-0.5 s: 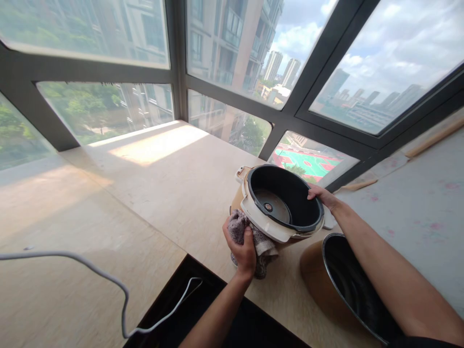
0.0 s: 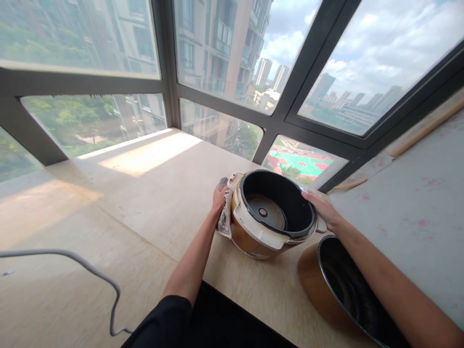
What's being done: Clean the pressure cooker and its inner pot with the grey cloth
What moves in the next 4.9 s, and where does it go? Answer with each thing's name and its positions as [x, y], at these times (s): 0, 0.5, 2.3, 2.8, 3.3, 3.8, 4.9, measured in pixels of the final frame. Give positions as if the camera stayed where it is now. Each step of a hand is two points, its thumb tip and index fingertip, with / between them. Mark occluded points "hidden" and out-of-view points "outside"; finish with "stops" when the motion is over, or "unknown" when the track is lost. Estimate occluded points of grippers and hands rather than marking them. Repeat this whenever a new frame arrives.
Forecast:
white and gold pressure cooker body: [272, 215] [273, 214] [260, 215] [264, 216] [259, 215] stops
grey cloth: [225, 211] [224, 214] [208, 230] [218, 226] [210, 219] [203, 223] [222, 249]
left hand: [229, 185]/[228, 184] [235, 177]/[234, 181] [218, 197]/[219, 197] [215, 199]/[216, 192] [210, 194]/[213, 188] [205, 191]/[209, 190] [215, 216]/[217, 215]
right hand: [301, 193]/[298, 195] [303, 211]/[302, 209] unknown

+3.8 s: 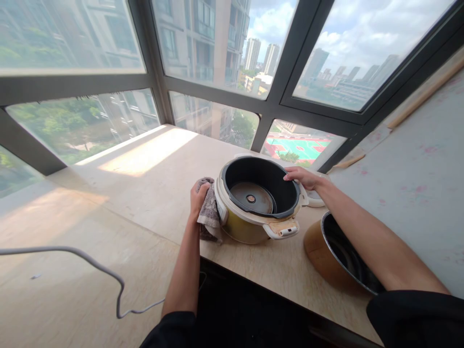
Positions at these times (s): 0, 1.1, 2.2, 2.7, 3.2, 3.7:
white and gold pressure cooker body: [258, 200] [264, 199] [260, 200] [280, 210] stops
grey cloth: [210, 213] [235, 233] [240, 251] [248, 269] [259, 295] [324, 334]
left hand: [208, 182]/[212, 181] [221, 204]/[222, 203] [221, 222]/[222, 225] unknown
right hand: [283, 181]/[284, 177] [293, 162]/[295, 168] [308, 171]/[303, 179] [328, 239]/[328, 217] [271, 315]/[261, 283] [314, 279]/[298, 265]

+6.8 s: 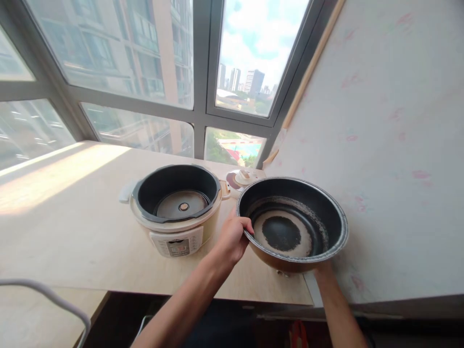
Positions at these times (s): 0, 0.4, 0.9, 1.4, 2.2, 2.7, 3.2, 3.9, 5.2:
black and copper inner pot: [291, 224] [309, 223] [207, 155] [158, 169] [171, 185] [176, 191] stops
left hand: [252, 231]/[253, 207] [249, 218]/[254, 190] [156, 123]/[166, 128] [110, 140]/[124, 150] unknown

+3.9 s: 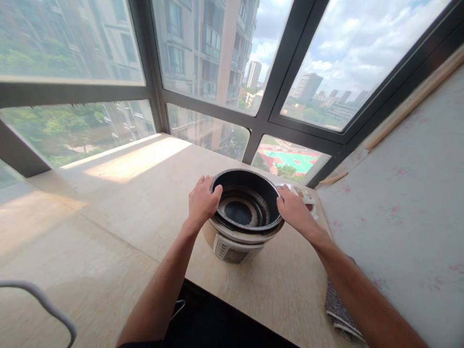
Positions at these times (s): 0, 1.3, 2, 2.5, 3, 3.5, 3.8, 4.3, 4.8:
white and gold pressure cooker body: [241, 237] [237, 219] [233, 222] [233, 220] [237, 223] [235, 229] [231, 236] [232, 239] [233, 240]
black and copper inner pot: [246, 200] [239, 200] [235, 206] [235, 207] [240, 201] [236, 205] [225, 214] hidden hidden
white and maroon cooker lid: [304, 200] [304, 200] [292, 199] [294, 197] [317, 182] [275, 180] [255, 192] [250, 196] [245, 199]
left hand: [218, 185]/[217, 177] [209, 194]/[205, 189] [207, 188]/[203, 180] [203, 190]/[200, 180] stops
right hand: [280, 197]/[273, 194] [300, 206]/[287, 207] [288, 188]/[295, 186] [297, 186]/[301, 186] [325, 165]/[327, 167] [281, 151]/[285, 151] [255, 167]/[261, 168] [246, 175]/[251, 172] [239, 177]/[245, 172]

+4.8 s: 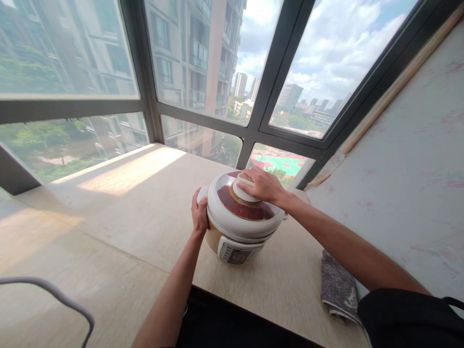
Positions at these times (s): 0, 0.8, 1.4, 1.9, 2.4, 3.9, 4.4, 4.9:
white and gold pressure cooker body: [236, 242] [238, 242] [237, 242] [236, 242] [237, 243] [236, 242] [237, 244] [264, 257]
white and maroon cooker lid: [245, 203] [245, 203] [243, 203] [242, 205] [243, 205] [243, 203] [243, 202] [271, 213]
left hand: [204, 197]/[201, 189] [202, 197]/[201, 189] [202, 197]/[201, 189] [203, 197]/[201, 189] [203, 197]/[202, 189] [205, 198]/[201, 188] [206, 197]/[205, 200] [233, 206]/[230, 208]
right hand: [239, 184]/[243, 179] [237, 187]/[241, 179] [238, 182]/[246, 180] [238, 182]/[241, 177] [237, 185]/[240, 179] [280, 185]/[277, 184] [282, 204]/[276, 202] [310, 216]/[299, 213]

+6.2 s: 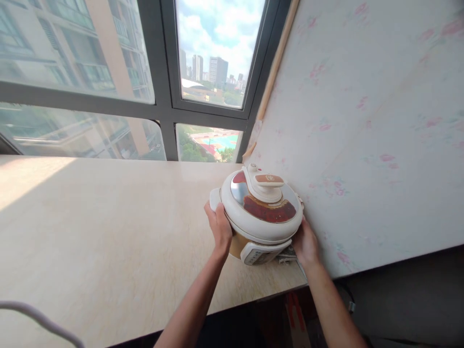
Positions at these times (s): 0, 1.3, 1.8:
left hand: [217, 203]/[216, 199] [184, 265]/[185, 265] [182, 268]/[179, 275]
right hand: [299, 217]/[292, 212] [187, 267]/[186, 269] [191, 270]/[190, 270]

